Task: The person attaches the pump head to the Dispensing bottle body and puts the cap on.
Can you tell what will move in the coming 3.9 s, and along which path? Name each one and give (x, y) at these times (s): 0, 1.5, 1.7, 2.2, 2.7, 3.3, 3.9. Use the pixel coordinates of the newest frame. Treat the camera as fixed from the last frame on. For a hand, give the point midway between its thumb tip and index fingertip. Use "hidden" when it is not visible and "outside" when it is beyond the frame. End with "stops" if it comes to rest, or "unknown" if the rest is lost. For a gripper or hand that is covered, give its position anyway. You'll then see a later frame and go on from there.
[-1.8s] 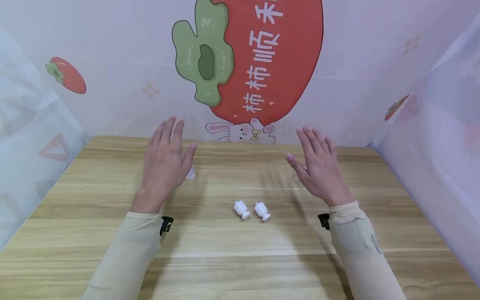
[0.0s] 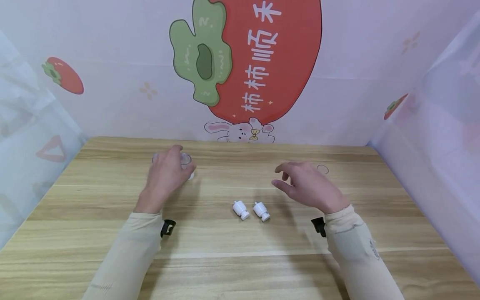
clear bottle body: (188, 166) (190, 164) (192, 161) (195, 153) (199, 154) (202, 157) (207, 162)
left hand: (182, 156) (184, 161) (186, 158) (193, 152) (198, 152) (203, 155) (208, 161)
right hand: (271, 181) (259, 210) (258, 210) (258, 212) (258, 214) (258, 212) (259, 209)

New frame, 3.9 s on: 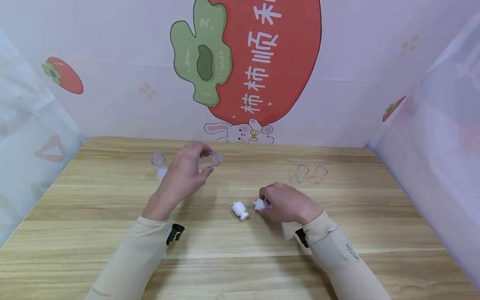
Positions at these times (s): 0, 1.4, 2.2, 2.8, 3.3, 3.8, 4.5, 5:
clear bottle body: (207, 163) (221, 175) (227, 178) (231, 179) (234, 179) stops
white pump head: (262, 205) (262, 177) (262, 173) (260, 173) (258, 173) stops
left hand: (207, 161) (222, 178) (226, 180) (230, 181) (233, 183) (236, 184) stops
right hand: (258, 210) (256, 183) (256, 177) (254, 176) (252, 177) stops

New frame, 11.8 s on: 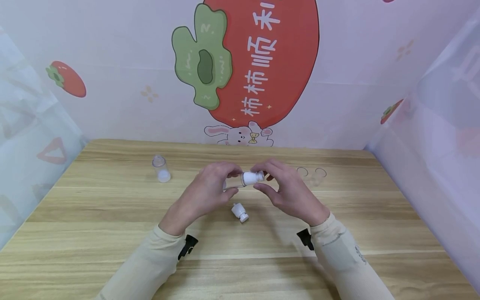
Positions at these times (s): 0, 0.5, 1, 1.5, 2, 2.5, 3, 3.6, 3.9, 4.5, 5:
right hand: (249, 181) (248, 181) (249, 181) (248, 180) (248, 182) (247, 182) (249, 184) (251, 187) (250, 185) (272, 175) (288, 170)

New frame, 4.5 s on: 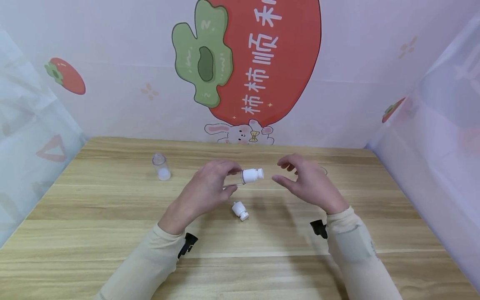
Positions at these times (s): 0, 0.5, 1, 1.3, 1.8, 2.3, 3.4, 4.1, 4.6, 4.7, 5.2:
clear plastic cap: (301, 174) (301, 174) (301, 174) (301, 174) (301, 174) (301, 174) (299, 176) (299, 173) (298, 168) (297, 168) (293, 166)
right hand: (273, 174) (289, 168) (292, 171) (292, 172) (292, 173) (292, 174) (296, 176) (298, 171) (296, 168) (295, 167) (291, 167)

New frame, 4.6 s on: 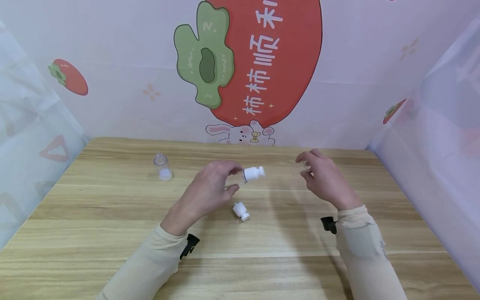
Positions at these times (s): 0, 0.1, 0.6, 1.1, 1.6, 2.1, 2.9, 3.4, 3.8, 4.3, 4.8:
clear plastic cap: (299, 169) (298, 168) (293, 167) (290, 167) (282, 167) (278, 169) (274, 170) (270, 172) (268, 173) (266, 175) (264, 174)
right hand: (297, 168) (296, 168) (292, 168) (289, 167) (281, 170) (277, 172) (273, 174) (269, 176) (266, 178) (262, 179) (261, 178)

